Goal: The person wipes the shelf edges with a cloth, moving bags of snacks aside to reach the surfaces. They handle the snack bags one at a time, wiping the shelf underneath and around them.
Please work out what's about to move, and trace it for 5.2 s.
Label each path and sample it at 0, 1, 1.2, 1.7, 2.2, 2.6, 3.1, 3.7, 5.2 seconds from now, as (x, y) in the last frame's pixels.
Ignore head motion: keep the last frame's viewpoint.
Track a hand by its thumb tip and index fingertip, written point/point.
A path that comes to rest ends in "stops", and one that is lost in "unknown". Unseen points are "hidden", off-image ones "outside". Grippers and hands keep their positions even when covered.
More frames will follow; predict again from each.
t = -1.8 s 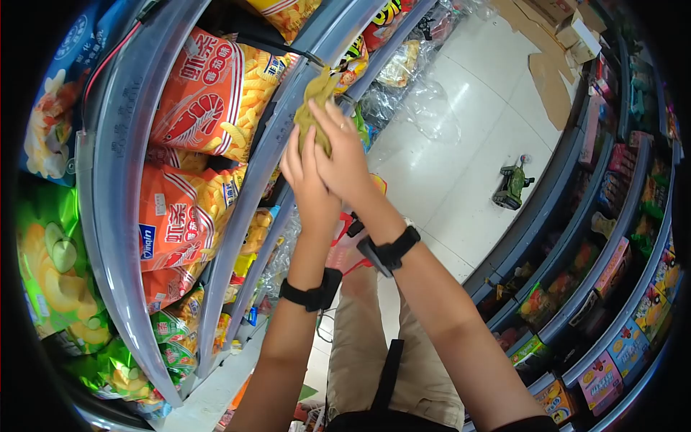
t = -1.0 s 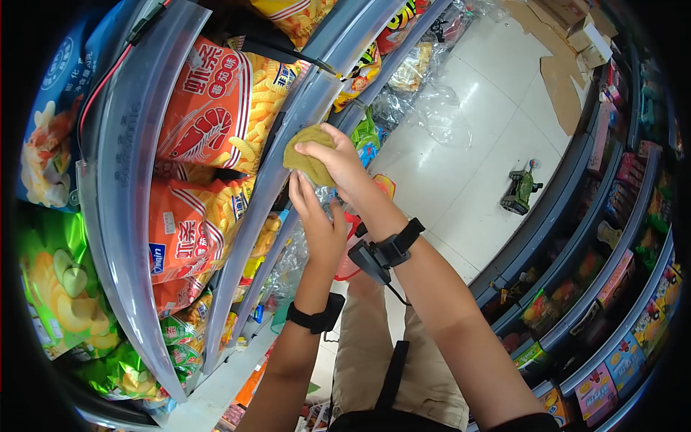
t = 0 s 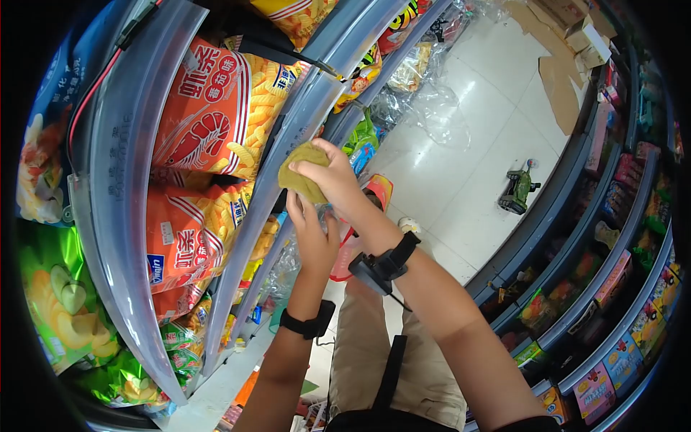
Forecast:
olive-yellow cleaning cloth: (302, 172) (294, 188) (324, 136) (330, 129) (298, 178) (327, 124) (294, 178) (289, 189) (285, 224)
left hand: (325, 213)/(303, 184) (329, 224)/(301, 197) (345, 187)/(333, 156) (343, 180)/(330, 147) (329, 215)/(307, 188) (347, 175)/(336, 143) (332, 215)/(314, 189) (322, 226)/(306, 199) (282, 258)/(246, 245)
right hand: (293, 163)/(297, 151) (282, 181)/(285, 169) (315, 126)/(317, 117) (326, 114)/(325, 109) (287, 172)/(291, 160) (316, 111)/(332, 101) (279, 171)/(292, 161) (276, 180)/(284, 172) (291, 255)/(275, 230)

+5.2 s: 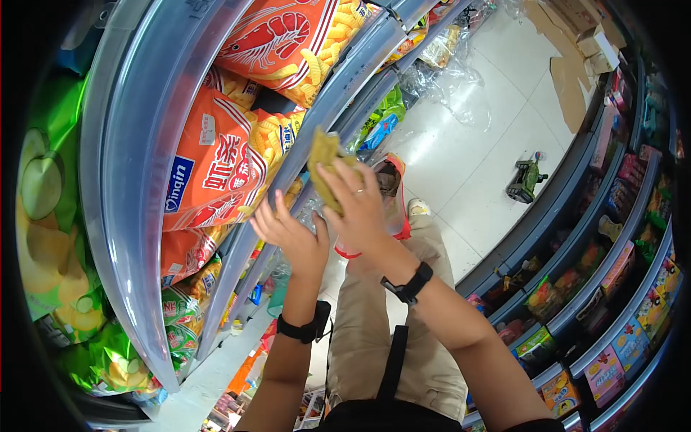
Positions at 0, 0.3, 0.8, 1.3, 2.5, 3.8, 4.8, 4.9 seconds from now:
olive-yellow cleaning cloth: (327, 167) (355, 192) (280, 205) (279, 200) (376, 58) (358, 55) (346, 96) (321, 134)
left hand: (314, 211)/(278, 191) (296, 217)/(267, 197) (293, 208)/(263, 198) (284, 223)/(259, 212) (291, 217)/(266, 204) (341, 220)/(324, 202) (362, 171)/(351, 132) (341, 198)/(324, 168)
right hand: (328, 206)/(318, 172) (353, 223)/(351, 189) (295, 232)/(268, 212) (291, 217)/(278, 206) (390, 77)/(372, 50) (345, 90)/(344, 56) (342, 130)/(341, 87) (321, 165)/(313, 124)

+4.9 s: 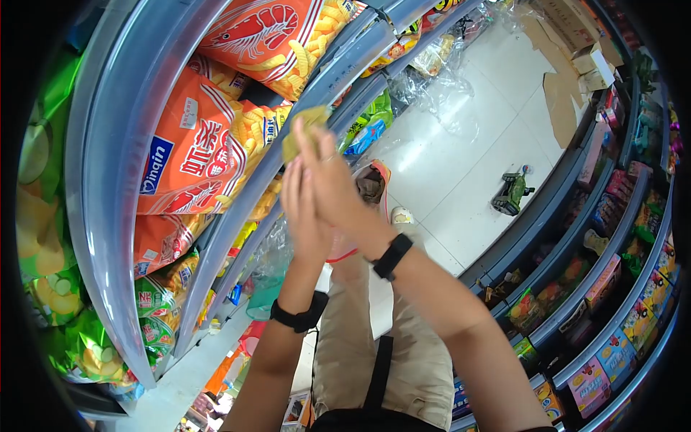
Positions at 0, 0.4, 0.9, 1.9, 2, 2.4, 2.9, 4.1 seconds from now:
olive-yellow cleaning cloth: (304, 132) (321, 113) (292, 152) (302, 146) (326, 118) (289, 173) (342, 98) (283, 190)
left hand: (320, 197)/(305, 165) (342, 187)/(331, 151) (312, 206)/(295, 182) (315, 207)/(290, 177) (322, 181)/(308, 148) (318, 226)/(283, 204) (362, 174)/(339, 136) (314, 234)/(289, 213)
right hand: (302, 163)/(297, 121) (326, 142)/(317, 102) (289, 181)/(285, 144) (293, 179)/(299, 138) (309, 150)/(323, 105) (291, 205)/(285, 163) (334, 137)/(336, 93) (282, 218)/(268, 185)

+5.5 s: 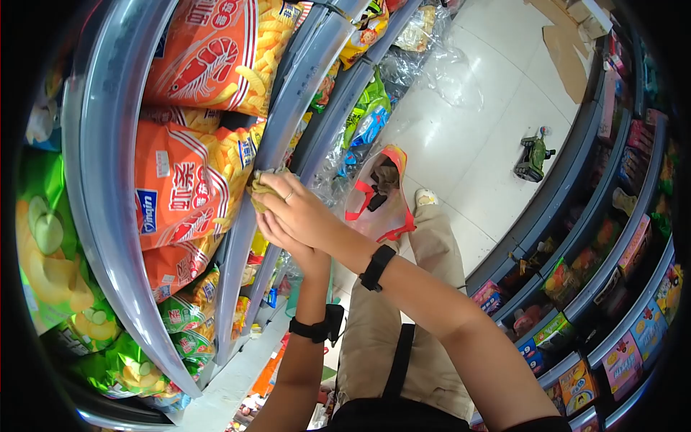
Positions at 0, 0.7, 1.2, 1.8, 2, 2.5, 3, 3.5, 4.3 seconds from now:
olive-yellow cleaning cloth: (266, 190) (347, 30) (304, 108) (267, 198) (262, 220) (246, 271) (255, 207) (235, 255) (241, 255)
left hand: (319, 216)/(265, 212) (369, 82)/(353, 42) (347, 173)/(297, 142) (306, 236)/(270, 220) (289, 254)/(265, 235) (289, 267)/(263, 260) (301, 252)/(257, 233) (282, 287)/(247, 278) (259, 275)/(233, 263)
right hand: (265, 214)/(259, 198) (344, 41)/(343, 25) (300, 133)/(297, 98) (268, 214)/(259, 196) (260, 235)/(252, 220) (251, 284)/(236, 273) (258, 223)/(245, 204) (249, 274)/(228, 265) (261, 282)/(239, 269)

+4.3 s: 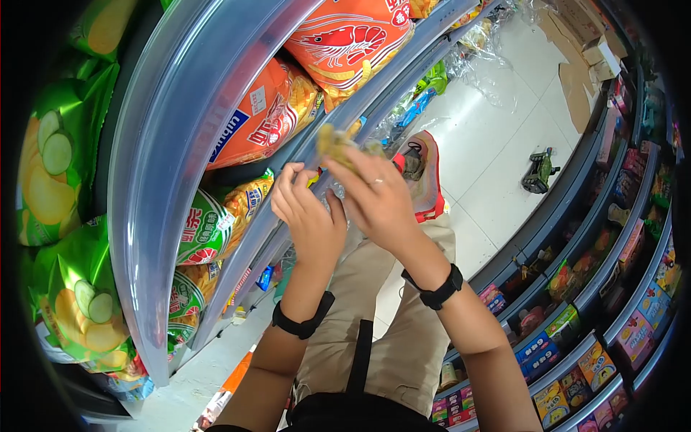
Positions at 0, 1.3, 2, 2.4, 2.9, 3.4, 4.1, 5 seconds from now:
olive-yellow cleaning cloth: (338, 146) (317, 153) (416, 49) (350, 122) (366, 100) (325, 132) (450, 8) (440, 12)
left hand: (330, 193)/(307, 165) (326, 207)/(320, 200) (325, 204)/(322, 195) (328, 205)/(323, 195) (325, 208)/(323, 199) (329, 203)/(327, 195) (330, 195)/(327, 188) (328, 185)/(322, 177)
right hand: (345, 195)/(332, 160) (327, 183)/(312, 161) (413, 65)/(416, 43) (348, 134)/(351, 105) (367, 119)/(369, 98) (329, 166)/(326, 140) (458, 24)/(458, 10) (454, 30)/(451, 21)

